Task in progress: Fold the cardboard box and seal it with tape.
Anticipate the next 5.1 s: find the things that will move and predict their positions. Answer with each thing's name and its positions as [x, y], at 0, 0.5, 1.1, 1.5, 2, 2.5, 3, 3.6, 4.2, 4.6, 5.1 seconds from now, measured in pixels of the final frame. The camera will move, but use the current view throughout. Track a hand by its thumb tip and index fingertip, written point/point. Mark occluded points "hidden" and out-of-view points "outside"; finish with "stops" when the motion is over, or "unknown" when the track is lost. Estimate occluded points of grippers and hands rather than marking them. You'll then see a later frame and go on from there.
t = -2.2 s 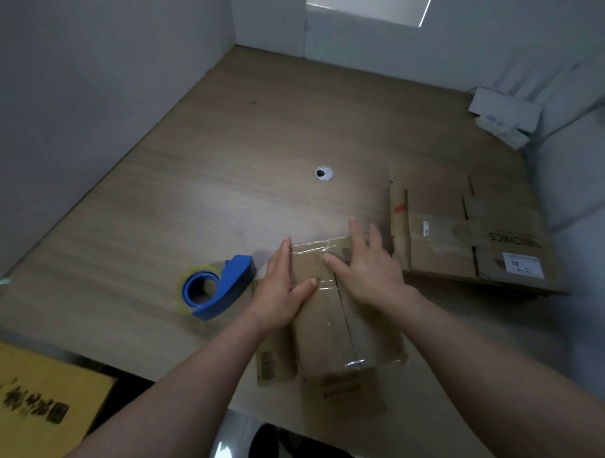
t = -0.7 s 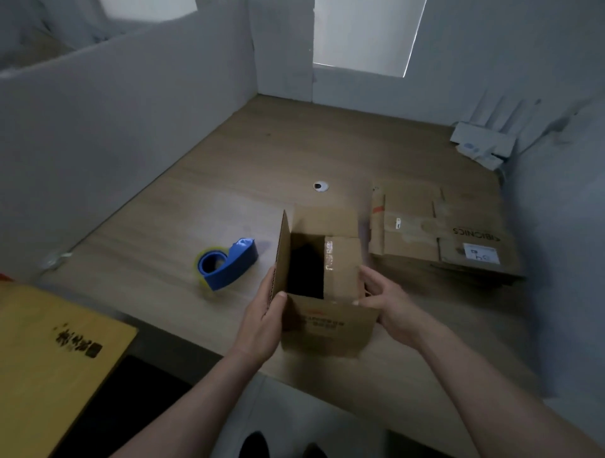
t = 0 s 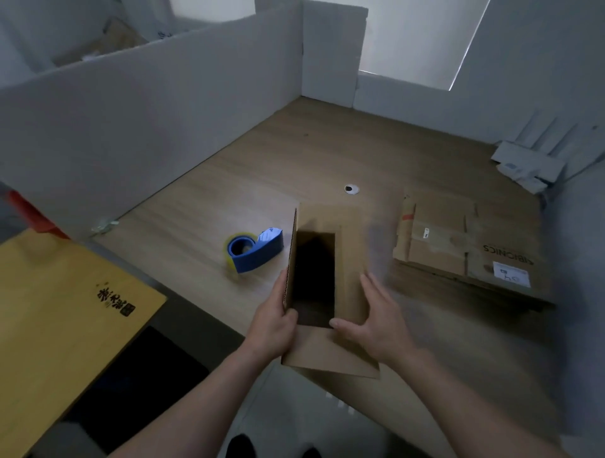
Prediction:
narrow brown cardboard box: [327, 288] [314, 284] [152, 258] outside outside outside [2, 247] [1, 253] [1, 253] [1, 253] hidden
left hand: [291, 310]/[295, 260] [281, 311]/[274, 261] [69, 314]/[32, 249] outside outside outside outside outside [96, 257]/[86, 225] [259, 233]/[250, 209] [379, 223]/[369, 193]
right hand: [327, 316]/[366, 268] [338, 308]/[343, 263] [167, 284]/[147, 228] outside outside [3, 248]/outside [10, 234]/outside outside [144, 245]/[157, 211] [299, 236]/[311, 204] [411, 231]/[426, 199]

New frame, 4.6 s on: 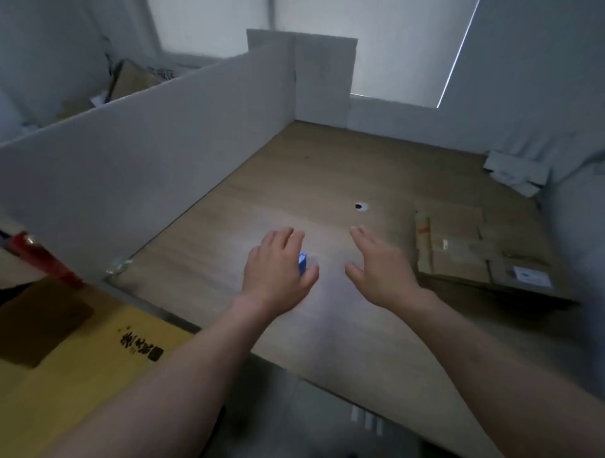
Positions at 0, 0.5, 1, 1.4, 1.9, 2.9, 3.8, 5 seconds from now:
cardboard box with white labels: [487, 249] [487, 249] [487, 249] [487, 249] [488, 242] [447, 330] [444, 334] [393, 302]
left hand: [316, 262]/[298, 238] [423, 242]/[407, 212] [469, 239]/[457, 215] [487, 272]/[476, 232] [475, 282]/[460, 250] [420, 294]/[414, 280] [433, 329]/[412, 287] [392, 317]/[387, 276]
right hand: [349, 261]/[355, 228] [453, 247]/[462, 214] [498, 249]/[509, 228] [525, 278]/[539, 249] [530, 296]/[556, 261] [470, 299]/[496, 275] [475, 355]/[490, 355] [414, 293]/[423, 291]

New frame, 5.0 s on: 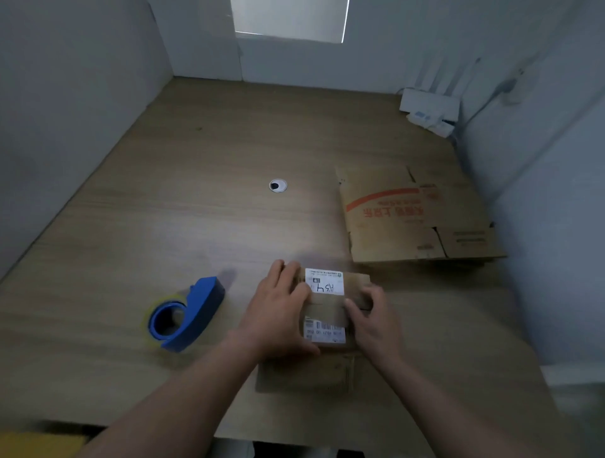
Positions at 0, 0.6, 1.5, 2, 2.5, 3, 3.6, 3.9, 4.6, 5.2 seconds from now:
cardboard box with white labels: [323, 319] [307, 321] [302, 322] [301, 342] [305, 336] stops
blue tape dispenser: [185, 314] [185, 314] [204, 295] [299, 299] [295, 303] [295, 302] [296, 302] [304, 297] [276, 293] [278, 294]
left hand: [324, 345]/[312, 287] [296, 341]/[292, 296] [202, 321]/[192, 310] [285, 321]/[285, 302] [282, 324]/[285, 304] [282, 321]/[287, 302] [280, 322]/[284, 303] [287, 306]/[287, 294] [274, 294]/[268, 286] [278, 294]/[272, 286]
right hand: [346, 300]/[356, 294] [321, 298]/[333, 293] [323, 305]/[335, 299] [333, 302]/[334, 289] [349, 301]/[328, 294] [343, 312]/[329, 310] [337, 299]/[336, 300] [349, 297]/[349, 306] [361, 310]/[357, 320] [356, 291]/[369, 286]

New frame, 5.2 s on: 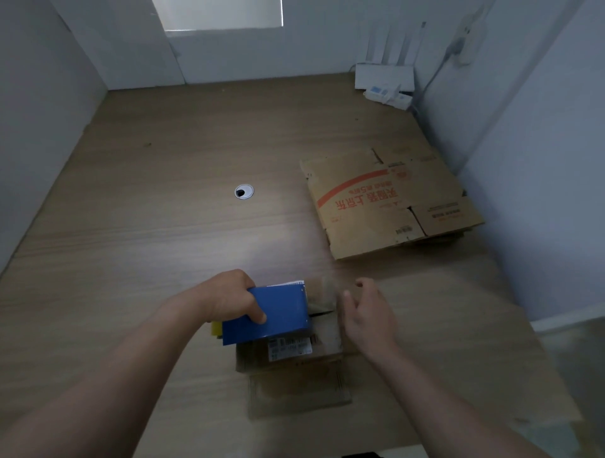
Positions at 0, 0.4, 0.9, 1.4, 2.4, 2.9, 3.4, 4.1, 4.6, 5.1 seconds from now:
cardboard box with white labels: [297, 348] [292, 346] [283, 339] [286, 340] [276, 340] [263, 352] [253, 360] [287, 366] [295, 350] [295, 350]
blue tape dispenser: [266, 314] [252, 314] [167, 339] [179, 342] [178, 318] [165, 325] [145, 327] [182, 311] [216, 325] [267, 340]
left hand: [265, 316]/[256, 308] [246, 317]/[241, 311] [156, 348]/[159, 338] [171, 348]/[168, 340] [175, 326]/[159, 324] [162, 335]/[147, 335] [140, 336]/[125, 334] [178, 319]/[162, 320] [194, 355]/[195, 335] [245, 364]/[252, 344]
right hand: [346, 291]/[358, 282] [330, 296]/[330, 305] [327, 299]/[327, 316] [326, 299]/[328, 315] [323, 306]/[340, 274] [249, 338]/[247, 296] [212, 333]/[229, 314] [267, 363]/[270, 318] [276, 295]/[266, 271] [324, 295]/[304, 295]

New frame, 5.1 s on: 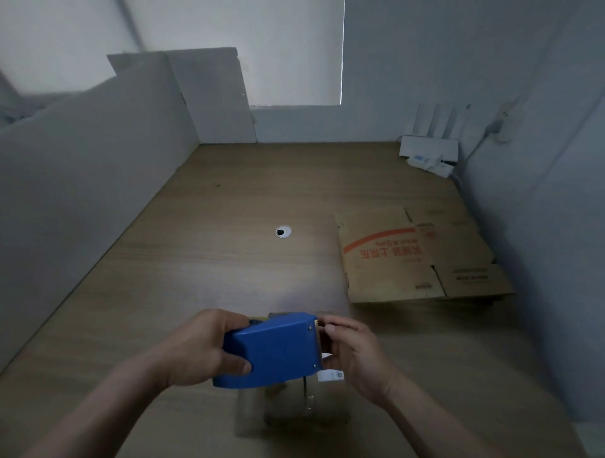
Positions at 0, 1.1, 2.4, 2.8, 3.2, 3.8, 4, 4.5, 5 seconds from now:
cardboard box with white labels: [298, 392] [298, 392] [300, 367] [300, 379] [299, 392] [297, 394] [297, 394] [295, 388] [294, 387]
blue tape dispenser: [268, 350] [237, 308] [260, 306] [243, 318] [210, 332] [209, 346] [216, 344] [230, 333] [228, 343]
left hand: [245, 366]/[254, 350] [226, 314]/[222, 310] [259, 307]/[252, 300] [238, 320]/[235, 314] [201, 338]/[201, 334] [207, 348]/[202, 343] [221, 344]/[212, 335] [226, 329]/[226, 321] [225, 332]/[226, 325]
right hand: [326, 325]/[309, 322] [334, 311]/[331, 315] [331, 306]/[343, 298] [309, 318]/[312, 318] [310, 323]/[318, 317] stops

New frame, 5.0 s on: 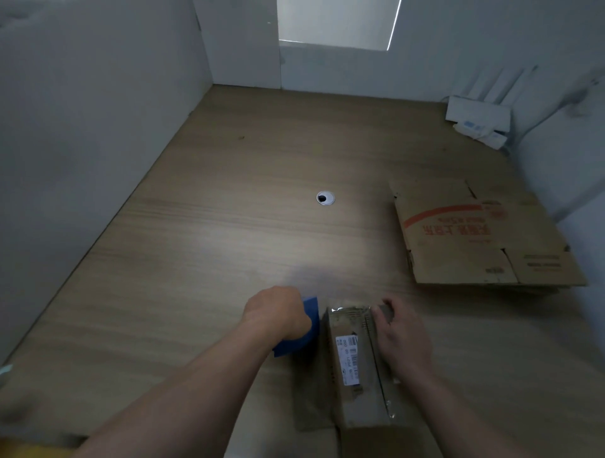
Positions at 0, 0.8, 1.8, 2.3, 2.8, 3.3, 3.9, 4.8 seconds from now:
cardboard box with white labels: [359, 370] [354, 382] [352, 392] [351, 360] [349, 358] [354, 375] stops
blue tape dispenser: [298, 327] [260, 319] [251, 309] [250, 301] [249, 308] [278, 306] [297, 328] [293, 336]
left hand: [295, 315]/[291, 305] [259, 320]/[245, 310] [252, 311]/[237, 300] [247, 303]/[232, 295] [246, 311]/[234, 305] [259, 318]/[261, 307] [278, 345]/[274, 332] [278, 350]/[274, 340]
right hand: [376, 306]/[383, 299] [317, 321]/[331, 318] [313, 330]/[318, 327] [349, 318]/[358, 288] [340, 322]/[358, 286] [327, 303]/[315, 277] [336, 307]/[320, 293] [332, 310]/[327, 318]

